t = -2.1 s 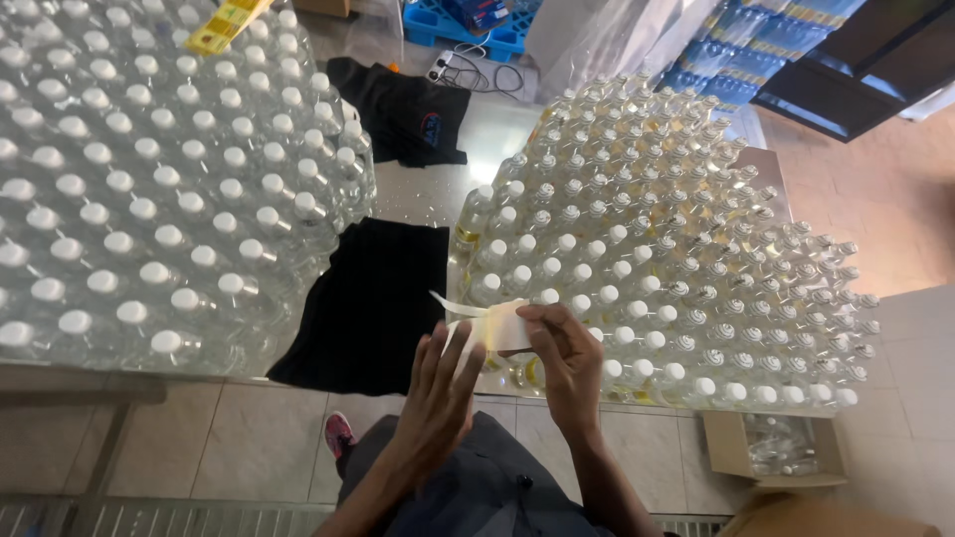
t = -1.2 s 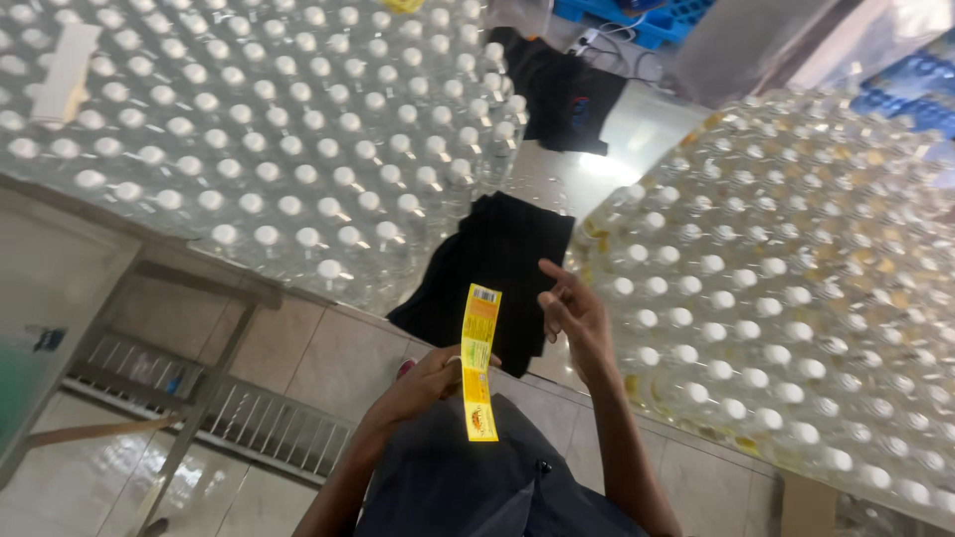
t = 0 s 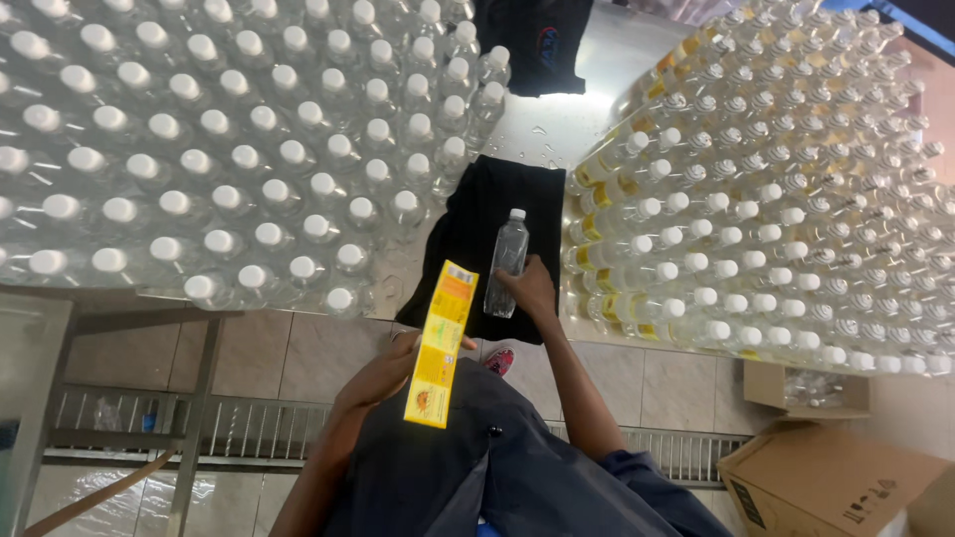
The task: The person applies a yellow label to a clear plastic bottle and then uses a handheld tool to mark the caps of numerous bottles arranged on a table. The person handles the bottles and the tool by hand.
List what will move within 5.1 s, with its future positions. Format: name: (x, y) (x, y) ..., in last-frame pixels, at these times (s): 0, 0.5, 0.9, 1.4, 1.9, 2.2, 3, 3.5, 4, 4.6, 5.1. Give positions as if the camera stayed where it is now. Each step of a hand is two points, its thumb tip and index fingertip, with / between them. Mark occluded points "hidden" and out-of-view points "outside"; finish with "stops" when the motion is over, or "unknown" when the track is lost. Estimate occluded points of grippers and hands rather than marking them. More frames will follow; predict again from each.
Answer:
yellow label: (440, 343) (469, 311) (445, 310) (438, 312) (409, 308) (416, 310) (448, 298) (450, 296) (468, 298) (527, 301) (505, 292)
white label backing paper: (440, 343) (469, 311) (445, 310) (438, 312) (409, 308) (416, 310) (448, 298) (450, 296) (468, 298) (527, 301) (482, 305)
clear plastic bottle with white cap: (507, 265) (506, 258) (506, 260) (550, 261) (460, 248) (507, 265) (498, 257) stops
left hand: (440, 337)/(473, 343) (457, 303)/(481, 325) (448, 311)/(471, 322) (445, 323)/(468, 320) (412, 317)/(442, 319) (394, 322)/(452, 319) (458, 308)/(475, 318) (460, 306)/(473, 321) (479, 292)/(499, 310) (523, 296)/(540, 297) (484, 290)/(485, 292)
right hand: (493, 271)/(520, 262) (539, 258)/(518, 278) (494, 283)/(531, 247) (526, 282)/(571, 258) (440, 264)/(479, 225) (527, 262)/(536, 259) (524, 282)/(521, 296) unknown

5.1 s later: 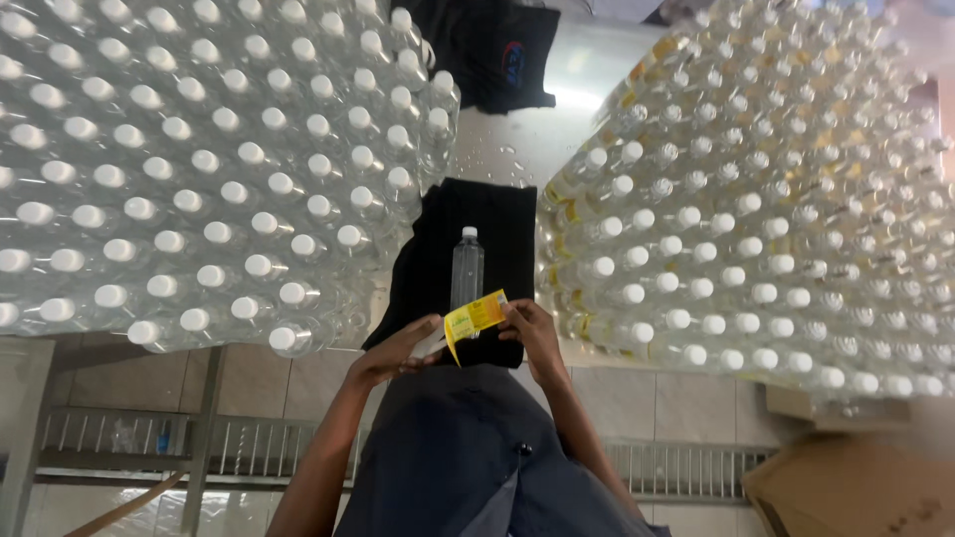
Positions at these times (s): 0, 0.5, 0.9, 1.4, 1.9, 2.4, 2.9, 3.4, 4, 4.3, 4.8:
white label backing paper: (445, 334) (434, 315) (459, 315) (432, 303) (434, 309) (438, 310) (438, 311) (437, 309) (430, 308) stops
left hand: (441, 321)/(450, 320) (442, 299)/(451, 316) (443, 300)/(457, 315) (424, 294)/(438, 314) (433, 294)/(430, 317) (434, 298)/(424, 319) (433, 300)/(425, 321) (433, 299)/(423, 319) (429, 297)/(421, 318) (422, 299)/(413, 314) (419, 299)/(416, 312)
right hand: (506, 306)/(502, 310) (502, 306)/(502, 312) (473, 327)/(475, 318) (478, 313)/(482, 312) (495, 310)/(500, 314) (498, 308)/(504, 314) (498, 309)/(503, 314) (500, 308)/(505, 313) (490, 315)/(500, 315) (489, 321)/(508, 309) (463, 266)/(492, 252)

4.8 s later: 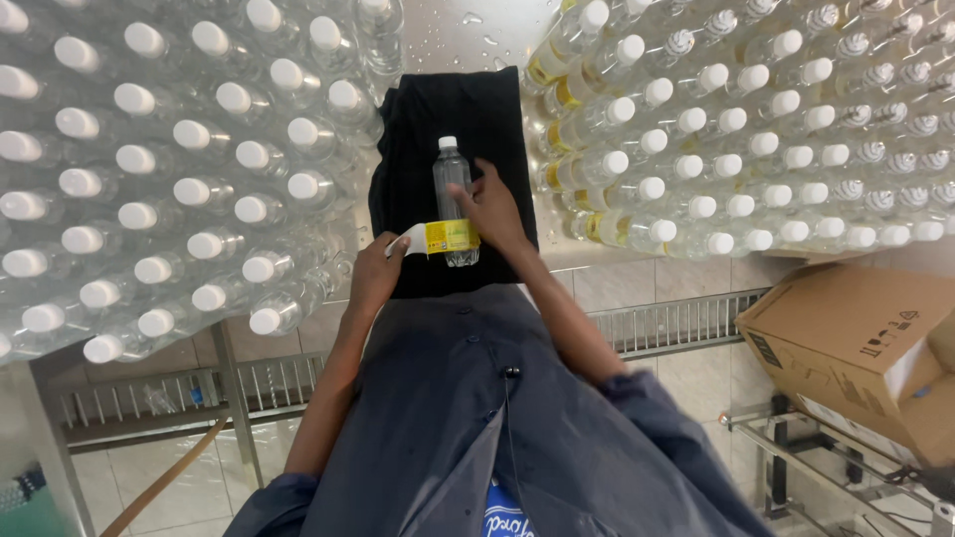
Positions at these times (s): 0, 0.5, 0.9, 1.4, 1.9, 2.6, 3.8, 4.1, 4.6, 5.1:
yellow label: (451, 236) (465, 241) (492, 218) (480, 207) (495, 261) (471, 245) (533, 143) (545, 123) hidden hidden
white label backing paper: (412, 239) (411, 258) (360, 334) (502, 328) (481, 384) (485, 288) (455, 269) (493, 147) (470, 155) (521, 180)
clear plastic bottle with white cap: (454, 201) (474, 211) (530, 183) (548, 183) (564, 271) (495, 187) (470, 218) (555, 106) (569, 87) (631, 65)
left hand: (405, 235)/(406, 248) (390, 255)/(396, 274) (454, 313)/(450, 345) (492, 262)/(472, 215) (489, 304)/(480, 248) (489, 273)/(454, 209) (506, 247)/(464, 181) (481, 161)/(475, 112) (478, 182)/(463, 167) (506, 172)/(516, 204)
right hand: (448, 188)/(477, 162) (451, 190)/(471, 158) (502, 160)/(555, 105) (530, 188)/(593, 132) (563, 315)/(617, 235) (453, 221)/(528, 129) (453, 234)/(439, 172) (548, 107)/(559, 78) (587, 88)/(583, 70) (561, 170)/(526, 144)

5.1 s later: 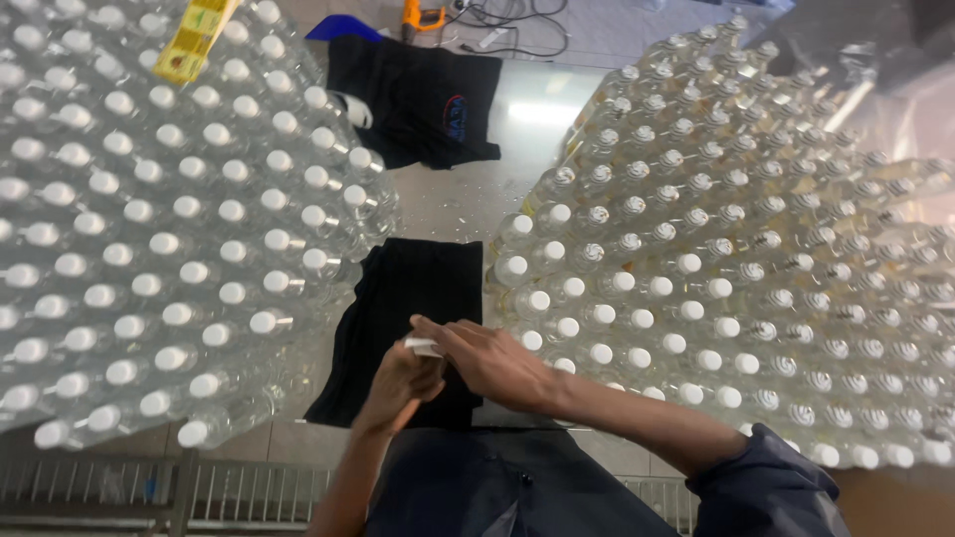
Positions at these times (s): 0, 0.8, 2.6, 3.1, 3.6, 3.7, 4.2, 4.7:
white label backing paper: (422, 348) (393, 374) hidden hidden hidden hidden hidden hidden
stack of dark patterned cap seals: hidden hidden (341, 249) (279, 384) outside outside (555, 480) (684, 416)
left hand: (418, 337)/(428, 364) (372, 359)/(411, 322) (332, 244)/(315, 233) (254, 396)/(269, 376) outside outside/(446, 527) (559, 478)/(578, 481) (687, 413)/(699, 415)
right hand: (443, 348)/(420, 323) (424, 353)/(397, 359) outside outside outside outside (574, 499)/(578, 511) (722, 442)/(724, 439)

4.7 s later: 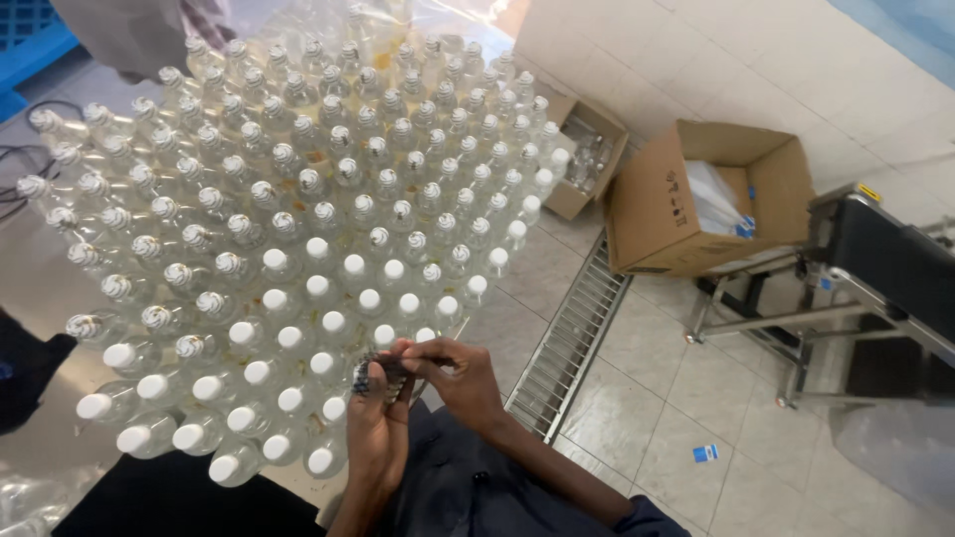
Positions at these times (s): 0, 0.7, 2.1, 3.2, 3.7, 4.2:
stack of dark patterned cap seals: (375, 374) (546, 249) (572, 160) (553, 174) (563, 176) (572, 172)
left hand: (375, 368)/(398, 350) (544, 234)/(556, 240) (583, 140)/(571, 139) (556, 160)/(550, 155) (566, 154)/(552, 157) (571, 149)/(556, 149)
right hand: (408, 361)/(408, 356) (581, 212)/(573, 202) (583, 135)/(573, 137) (577, 140)/(573, 140) (576, 153)/(573, 151) (588, 142)/(579, 136)

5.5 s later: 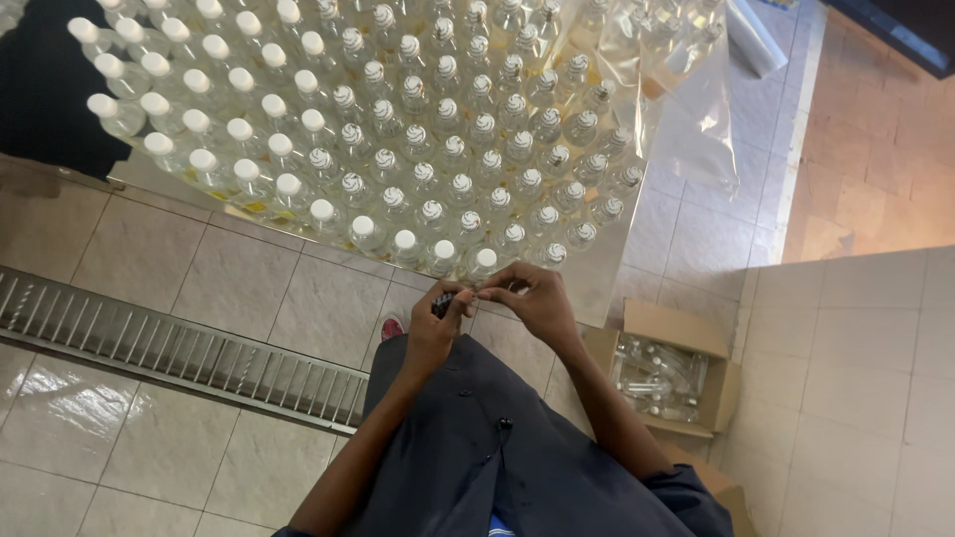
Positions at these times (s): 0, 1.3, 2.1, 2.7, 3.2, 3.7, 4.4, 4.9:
stack of dark patterned cap seals: (445, 303) (452, 256) (456, 269) (454, 269) (434, 303) (416, 301) (400, 277) (403, 275)
left hand: (462, 288)/(472, 296) (479, 246)/(483, 244) (476, 260)/(478, 251) (472, 256)/(477, 243) (400, 279)/(450, 261) (406, 273)/(437, 283) (421, 266)/(443, 274) (430, 271)/(447, 268)
right hand: (475, 294)/(481, 281) (493, 251)/(494, 246) (490, 266)/(494, 261) (493, 270)/(486, 253) (435, 299)/(445, 288) (433, 278)/(429, 269) (420, 277)/(426, 267) (424, 268)/(423, 253)

